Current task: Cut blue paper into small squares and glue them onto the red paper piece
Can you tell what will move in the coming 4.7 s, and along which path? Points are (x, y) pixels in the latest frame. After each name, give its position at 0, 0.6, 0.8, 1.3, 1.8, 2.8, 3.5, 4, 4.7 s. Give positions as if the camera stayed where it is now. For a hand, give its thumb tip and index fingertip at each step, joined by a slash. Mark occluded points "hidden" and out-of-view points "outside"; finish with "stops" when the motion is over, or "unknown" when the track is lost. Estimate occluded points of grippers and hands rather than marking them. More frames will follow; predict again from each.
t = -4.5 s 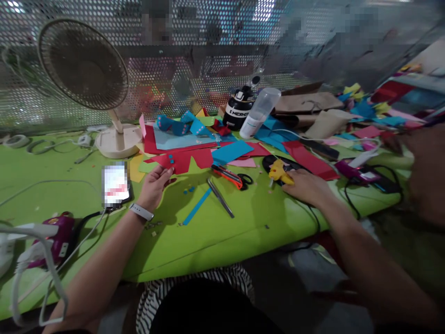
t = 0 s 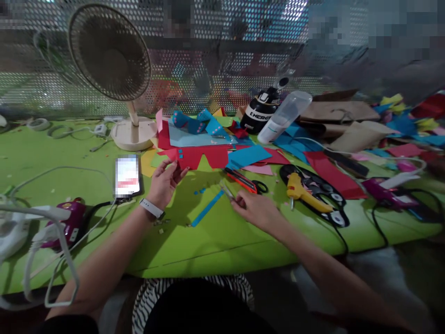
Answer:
red paper cutout: (195, 157) (193, 155) (194, 155) (193, 156) (194, 156) (195, 158) (197, 159) (198, 161) (208, 168)
metal tweezers: (230, 196) (243, 177) (228, 185) (230, 183) (236, 184) (230, 179) (231, 179) (233, 179) (236, 181)
small blue paper square: (202, 191) (202, 191) (202, 191) (202, 191) (202, 191) (202, 191) (204, 189) (209, 184) (201, 174)
left hand: (177, 163)/(172, 162) (177, 162)/(171, 162) (176, 161)/(171, 161) (177, 161)/(171, 162) (178, 162)/(172, 162) (179, 162)/(174, 162) (180, 163)/(175, 164) (183, 164)/(177, 165) (195, 170)/(189, 170)
right hand: (233, 202)/(236, 203) (235, 182)/(230, 177) (218, 185)/(217, 191) (219, 186)/(213, 183) (223, 191)/(223, 194) (215, 185)/(215, 185) (217, 183)/(216, 184) (222, 181)/(220, 182) (216, 182)/(210, 179)

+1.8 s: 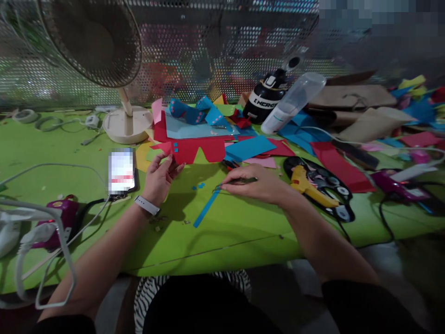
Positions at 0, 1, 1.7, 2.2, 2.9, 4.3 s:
red paper cutout: (191, 150) (193, 152) (194, 154) (196, 155) (206, 163) (208, 164)
metal tweezers: (236, 182) (230, 175) (231, 175) (233, 176) (236, 180) (229, 182)
small blue paper square: (200, 186) (200, 186) (202, 185) (208, 180) (198, 171) (196, 169)
left hand: (174, 157)/(167, 157) (174, 156)/(169, 157) (176, 158)/(170, 158) (179, 159)/(173, 160) (192, 166)/(185, 166) (196, 172)/(186, 166)
right hand: (222, 188)/(222, 191) (214, 181)/(214, 180) (216, 179)/(215, 180) (221, 177)/(220, 178) (214, 179)/(208, 176) (210, 182)/(204, 176)

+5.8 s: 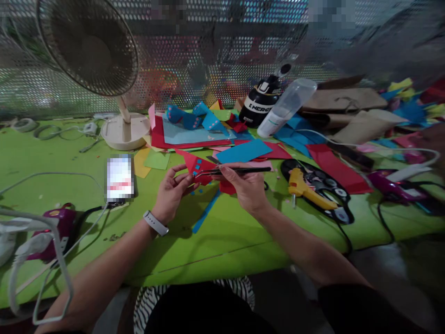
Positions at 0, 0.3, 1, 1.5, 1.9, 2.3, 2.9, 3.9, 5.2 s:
red paper cutout: (213, 173) (213, 172) (213, 173) (212, 173) (212, 176) (213, 173) (184, 173) (172, 167) (166, 170)
yellow hot glue gun: (305, 188) (305, 188) (305, 188) (305, 188) (305, 188) (305, 188) (305, 188) (301, 184) (222, 172)
metal tweezers: (234, 171) (235, 171) (266, 161) (237, 166) (234, 165) (235, 162) (229, 169) (231, 195) (231, 195)
small blue paper square: (195, 173) (196, 173) (195, 173) (192, 172) (193, 174) (192, 170) (160, 173) (148, 166) (138, 165)
left hand: (195, 176)/(186, 168) (195, 176)/(187, 168) (193, 177)/(186, 168) (191, 173)/(183, 167) (197, 177)/(186, 170) (195, 175)/(186, 165) (197, 177)/(190, 173) (187, 171)/(178, 166) (172, 161)/(169, 153)
right hand: (222, 170)/(220, 168) (222, 170)/(220, 169) (247, 157)/(241, 150) (226, 167)/(220, 162) (226, 168)/(219, 163) (229, 163)/(223, 160) (214, 165)/(205, 153) (306, 197)/(300, 185) (218, 181)/(210, 180)

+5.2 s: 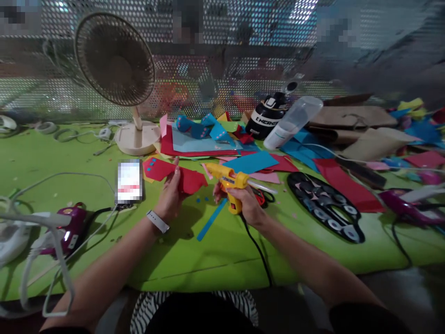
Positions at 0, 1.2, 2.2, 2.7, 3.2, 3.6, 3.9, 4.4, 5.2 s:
red paper cutout: (175, 175) (170, 174) (169, 174) (167, 174) (165, 172) (166, 171) (167, 172) (163, 170) (162, 169)
yellow hot glue gun: (230, 180) (231, 187) (229, 189) (228, 190) (292, 196) (330, 200) (323, 204) (328, 210) (328, 210)
metal tweezers: (237, 204) (237, 204) (237, 204) (237, 204) (237, 204) (237, 204) (237, 204) (236, 198) (265, 176)
small blue paper square: (149, 169) (147, 179) (146, 179) (144, 180) (144, 176) (146, 175) (146, 175) (143, 173) (142, 172)
left hand: (182, 167)/(178, 159) (194, 177)/(187, 171) (195, 177)/(187, 171) (194, 177)/(188, 172) (191, 175)/(184, 169) (193, 175)/(184, 171) (193, 175)/(184, 168) (189, 173)/(182, 166) (188, 172)/(180, 167)
right hand: (225, 189)/(218, 188) (220, 198)/(224, 199) unknown

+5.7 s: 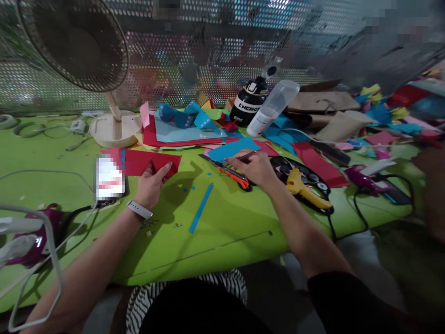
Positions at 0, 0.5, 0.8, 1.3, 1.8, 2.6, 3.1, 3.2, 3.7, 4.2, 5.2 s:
red paper cutout: (145, 162) (147, 162) (147, 162) (147, 163) (147, 163) (148, 164) (155, 167) (155, 167) (156, 168) (156, 167) (162, 168)
metal tweezers: (237, 161) (239, 163) (239, 163) (237, 163) (234, 165) (234, 164) (224, 164) (222, 165) (220, 167) (224, 170) (230, 157)
small blue paper square: (123, 167) (124, 166) (124, 166) (124, 167) (124, 167) (125, 167) (131, 171) (131, 171) (133, 171) (132, 171) (137, 167)
small blue paper square: (209, 173) (209, 173) (209, 173) (209, 173) (209, 173) (208, 171) (189, 164) (189, 165) (187, 165) (188, 165) (194, 171)
left hand: (172, 164)/(164, 159) (174, 164)/(165, 156) (174, 164)/(165, 155) (174, 165)/(166, 157) (173, 165)/(164, 161) (175, 166)/(167, 162) (181, 170)/(175, 165) (181, 170)/(175, 165) (182, 171)/(175, 167) (182, 171)/(175, 166) (188, 175)/(183, 171)
right hand: (225, 159)/(230, 166) (225, 168)/(227, 169) (225, 169)/(227, 170) (224, 167)/(226, 169) (220, 165)/(221, 168) (220, 164)/(221, 167) (206, 164)/(204, 164) (204, 164)/(202, 164) (202, 167)/(199, 166) (204, 170)/(203, 170) (214, 163)/(216, 160)

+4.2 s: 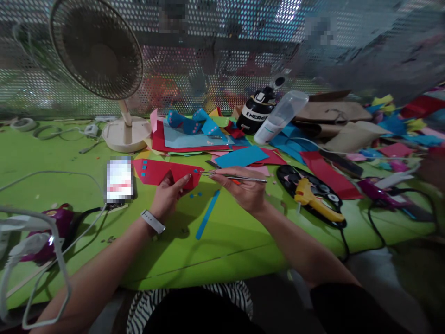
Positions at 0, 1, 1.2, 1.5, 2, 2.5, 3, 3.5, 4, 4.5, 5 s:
red paper cutout: (166, 172) (172, 172) (174, 172) (171, 172) (168, 171) (169, 171) (160, 174) stops
metal tweezers: (236, 177) (242, 165) (243, 165) (248, 161) (241, 178) (245, 174) (225, 166) stops
small blue paper square: (143, 174) (148, 171) (150, 170) (147, 170) (144, 174) (144, 174) (137, 180) stops
small blue paper square: (197, 171) (203, 176) (206, 177) (203, 175) (201, 171) (202, 171) (193, 169) (188, 164) stops
left hand: (191, 177)/(183, 171) (197, 180)/(191, 176) (198, 182)/(193, 178) (196, 180)/(190, 175) (194, 178)/(188, 173) (194, 178)/(188, 173) (187, 172)/(178, 170) (182, 171)/(174, 168) stops
right hand: (214, 176)/(212, 176) (224, 170)/(226, 167) (225, 170)/(227, 166) (233, 163)/(233, 163) (220, 176)/(220, 173) (225, 171)/(224, 171) (224, 155)/(223, 162) (218, 153)/(216, 160) stops

